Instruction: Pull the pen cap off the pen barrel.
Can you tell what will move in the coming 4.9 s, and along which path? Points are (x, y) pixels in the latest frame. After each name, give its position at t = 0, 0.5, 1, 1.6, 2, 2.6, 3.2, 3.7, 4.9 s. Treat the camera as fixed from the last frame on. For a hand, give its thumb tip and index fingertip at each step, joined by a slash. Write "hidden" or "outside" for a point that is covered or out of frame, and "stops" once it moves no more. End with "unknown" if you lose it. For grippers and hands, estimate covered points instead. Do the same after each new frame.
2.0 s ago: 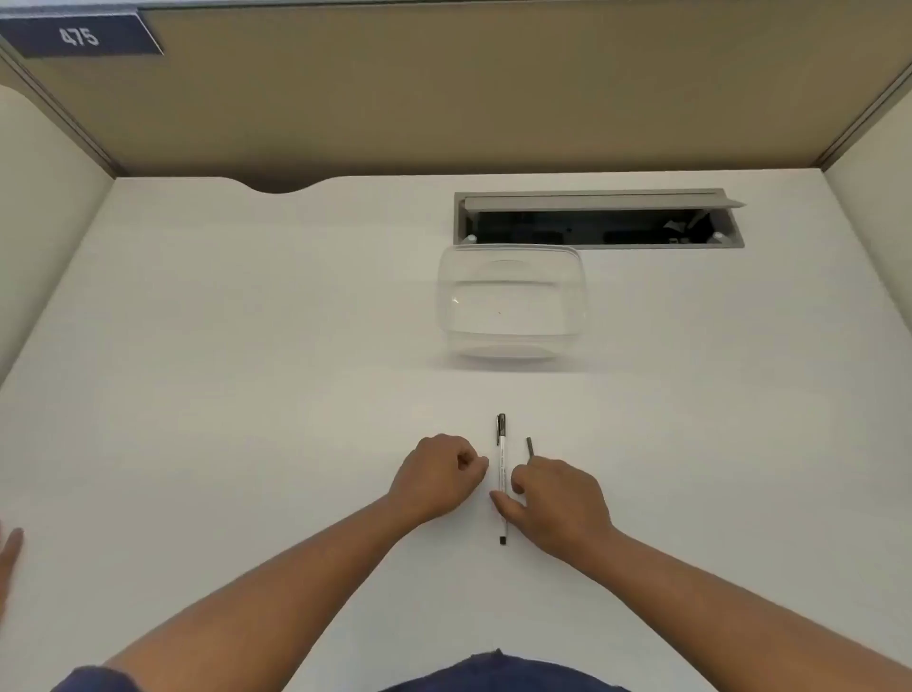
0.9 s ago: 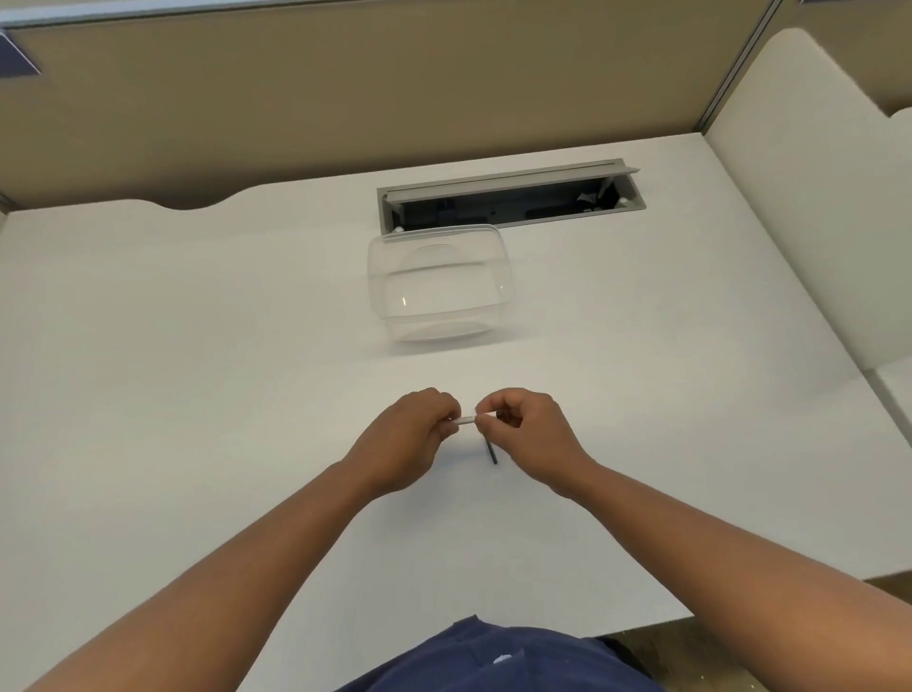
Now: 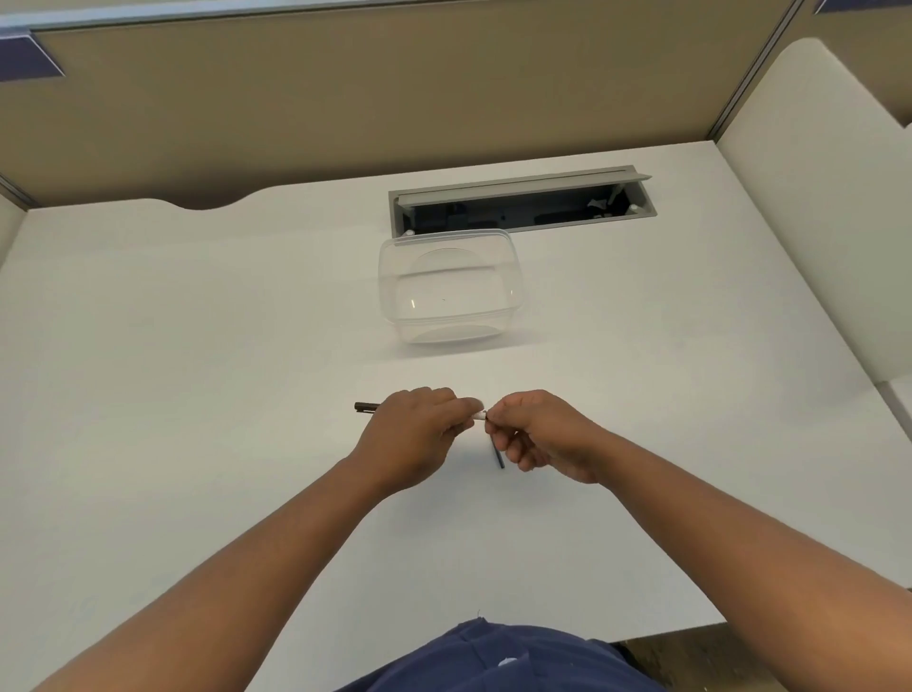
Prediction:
white pen barrel with black end: (380, 410) (372, 394) (369, 396) (371, 389) (372, 385) (365, 390) (359, 395) hidden (368, 397)
left hand: (466, 418)/(473, 411) (474, 399)/(471, 401) (477, 398)/(476, 406) (475, 414)/(477, 439) (477, 402)/(475, 413) (473, 420)/(469, 444) (473, 405)/(474, 417) (471, 420)/(474, 438) (472, 414)/(473, 424)
right hand: (490, 416)/(490, 433) (488, 396)/(494, 421) (489, 394)/(493, 427) (489, 412)/(494, 424) (486, 405)/(492, 427) (485, 422)/(487, 437) (481, 402)/(487, 432) (483, 419)/(484, 439) (479, 410)/(487, 442)

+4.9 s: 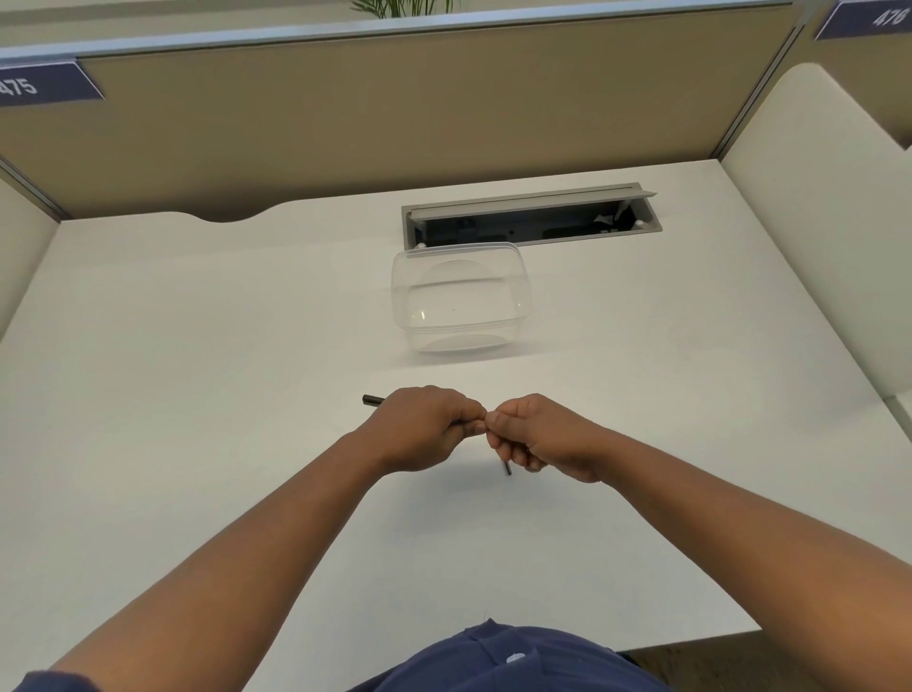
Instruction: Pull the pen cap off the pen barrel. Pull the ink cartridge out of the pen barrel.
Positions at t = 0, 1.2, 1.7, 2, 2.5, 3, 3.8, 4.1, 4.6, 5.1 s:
white pen barrel with black end: (380, 401) (458, 407) (443, 430) (449, 428) (457, 424) (453, 423) (487, 396) (475, 404) stops
short black pen cap: hidden (504, 416) (516, 431) (531, 428) (527, 427) (520, 431) stops
left hand: (480, 419)/(481, 429) (460, 405)/(467, 417) (451, 406)/(457, 412) (458, 404)/(463, 411) (464, 400)/(469, 406) (450, 391)/(456, 395) (454, 416)/(453, 420) (467, 436)/(461, 440) (433, 475)/(422, 415) (431, 487)/(420, 412)
right hand: (487, 416)/(495, 446) (513, 419)/(506, 424) (524, 439)/(522, 437) (534, 439)/(536, 438) (526, 441)/(539, 439) (527, 449)/(535, 440) (507, 390)/(510, 379) (473, 395)/(472, 383) (471, 405)/(469, 401) (470, 412)/(468, 412)

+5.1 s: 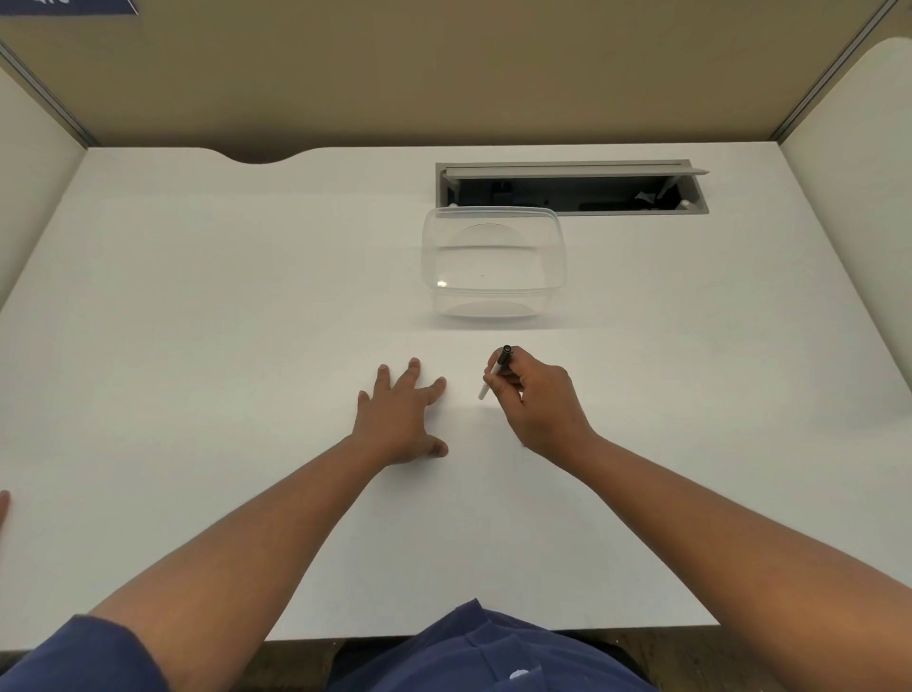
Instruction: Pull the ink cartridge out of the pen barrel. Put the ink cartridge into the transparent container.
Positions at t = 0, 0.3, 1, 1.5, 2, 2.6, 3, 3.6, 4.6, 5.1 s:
white pen barrel with black end: (494, 374) (498, 375) (500, 386) (502, 387) (508, 386) (509, 381) (475, 365) (451, 374) (474, 408) (470, 418)
thin dark blue ink cartridge: hidden hidden hidden hidden hidden hidden (496, 430) (497, 418) (509, 397) (508, 401)
left hand: (444, 450)/(439, 375) (445, 449)/(440, 375) (444, 450)/(439, 375) (445, 450)/(440, 376) (468, 435)/(458, 384) (489, 424)/(488, 425) (494, 415)/(492, 411) (497, 408)/(494, 407) (485, 443)/(461, 453) (485, 453)/(457, 462)
right hand: (494, 377)/(493, 378) (499, 376)/(498, 380) (499, 388)/(500, 394) (503, 391)/(503, 395) (507, 387)/(509, 391) (506, 385)/(507, 385) (507, 404)/(502, 387) (500, 425)/(498, 417) (532, 428)/(526, 424) (530, 431)/(524, 427)

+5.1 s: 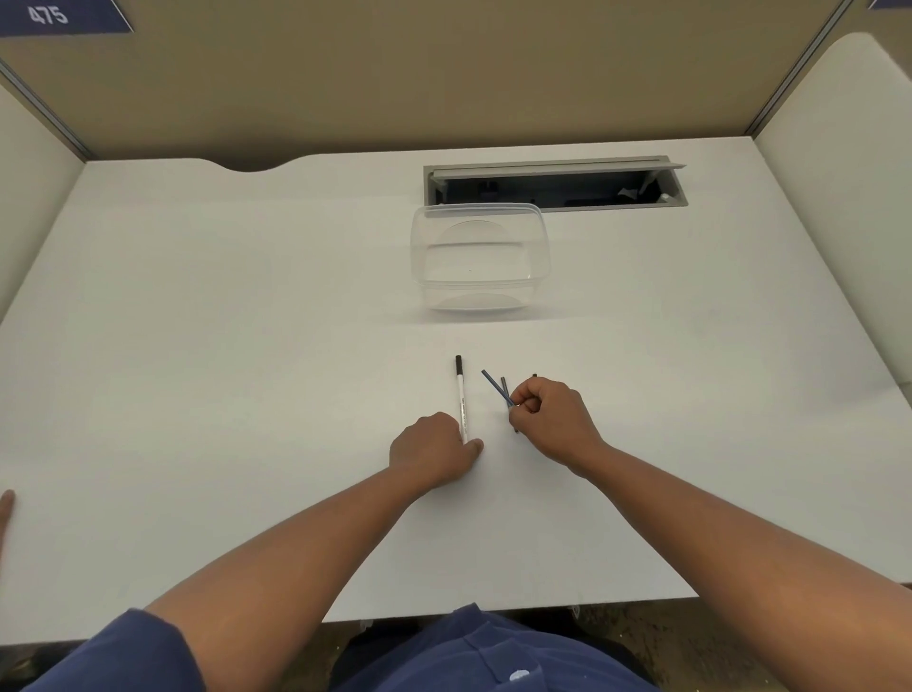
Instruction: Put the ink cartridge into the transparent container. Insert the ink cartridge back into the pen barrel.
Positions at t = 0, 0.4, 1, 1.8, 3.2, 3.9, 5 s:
thin dark blue ink cartridge: (497, 387) (497, 386) (494, 374) (479, 258) (474, 270) stops
thin dark blue ink cartridge: (509, 401) (509, 401) (509, 401) (509, 401) (509, 401) (508, 398) (506, 376)
left hand: (477, 439)/(450, 449) (477, 432)/(446, 447) (432, 405)/(428, 393) (422, 420)/(405, 345) (421, 418)/(401, 338) (435, 426)/(482, 404) (458, 393)/(468, 390)
right hand: (519, 415)/(513, 411) (519, 414)/(513, 410) (516, 398)/(510, 397) (498, 266)/(493, 267) (517, 352)/(510, 348) (504, 414)/(520, 418) (519, 400)/(526, 406)

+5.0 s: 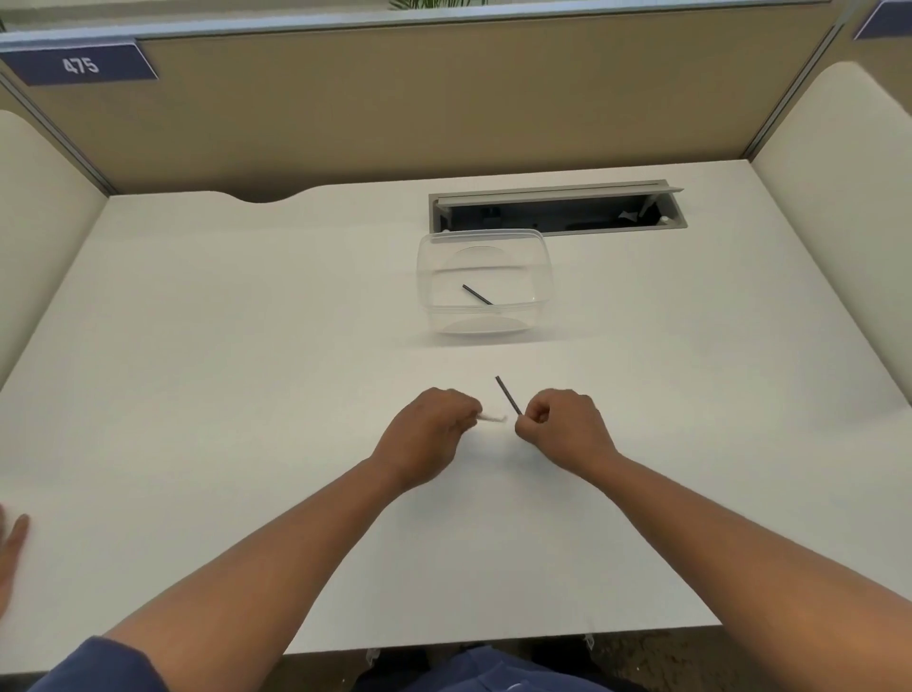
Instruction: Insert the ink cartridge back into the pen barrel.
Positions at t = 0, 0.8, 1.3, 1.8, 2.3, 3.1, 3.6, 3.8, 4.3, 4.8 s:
white pen barrel with black end: (477, 417) (443, 374) (440, 374) (456, 387) (458, 389) (454, 397) (453, 398) (455, 391) (454, 377) (455, 377)
short black pen cap: (540, 410) (540, 410) (540, 410) (540, 410) (540, 410) (540, 405) (538, 403) (525, 361) (521, 344) (516, 348)
thin dark blue ink cartridge: (510, 398) (509, 342) (509, 353) (507, 365) hidden hidden hidden hidden hidden hidden
left hand: (463, 416)/(474, 413) (441, 375)/(454, 368) (434, 378)/(448, 369) (453, 390)/(468, 384) (458, 391)/(472, 384) (454, 399)/(467, 391) (453, 400)/(466, 392) (453, 392)/(466, 384) (452, 378)/(468, 367) (452, 379)/(470, 368)
right hand: (524, 422)/(532, 428) (544, 344)/(536, 342) (544, 352)/(537, 351) (523, 363)/(519, 355) (520, 368)/(517, 358) (536, 416)/(558, 415) (543, 417)/(551, 422) (537, 379)/(542, 380) (544, 347)/(539, 342) (539, 349)/(534, 347)

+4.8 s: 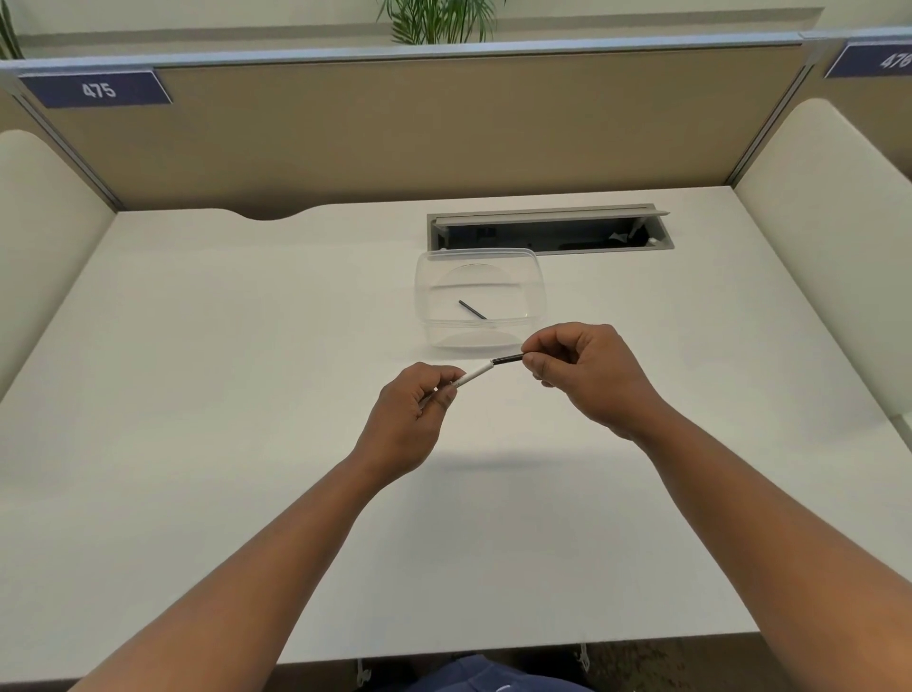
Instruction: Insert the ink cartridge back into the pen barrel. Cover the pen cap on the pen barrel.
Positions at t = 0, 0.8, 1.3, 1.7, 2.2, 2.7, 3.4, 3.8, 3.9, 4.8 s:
white pen barrel with black end: (450, 387) (457, 387) (473, 390) (474, 394) (490, 387) (481, 379) hidden hidden hidden hidden
short black pen cap: (509, 358) (511, 364) (511, 377) (509, 385) (504, 381) (501, 375) hidden hidden hidden (495, 377)
left hand: (448, 389)/(465, 378) (456, 389)/(474, 380) (472, 388)/(489, 379) (474, 391)/(491, 385) (483, 383)/(485, 407) (492, 377)/(497, 393) (473, 347)/(453, 378) (480, 345)/(463, 379) (486, 348)/(471, 384) (483, 380)/(490, 403)
right hand: (531, 360)/(526, 357) (526, 364)/(520, 363) (517, 383)/(513, 380) (517, 390)/(513, 389) (511, 378)/(506, 378) (506, 376)/(512, 374) (499, 386)/(495, 386) (501, 373)/(497, 375) (508, 357)/(501, 357) (504, 378)/(505, 383)

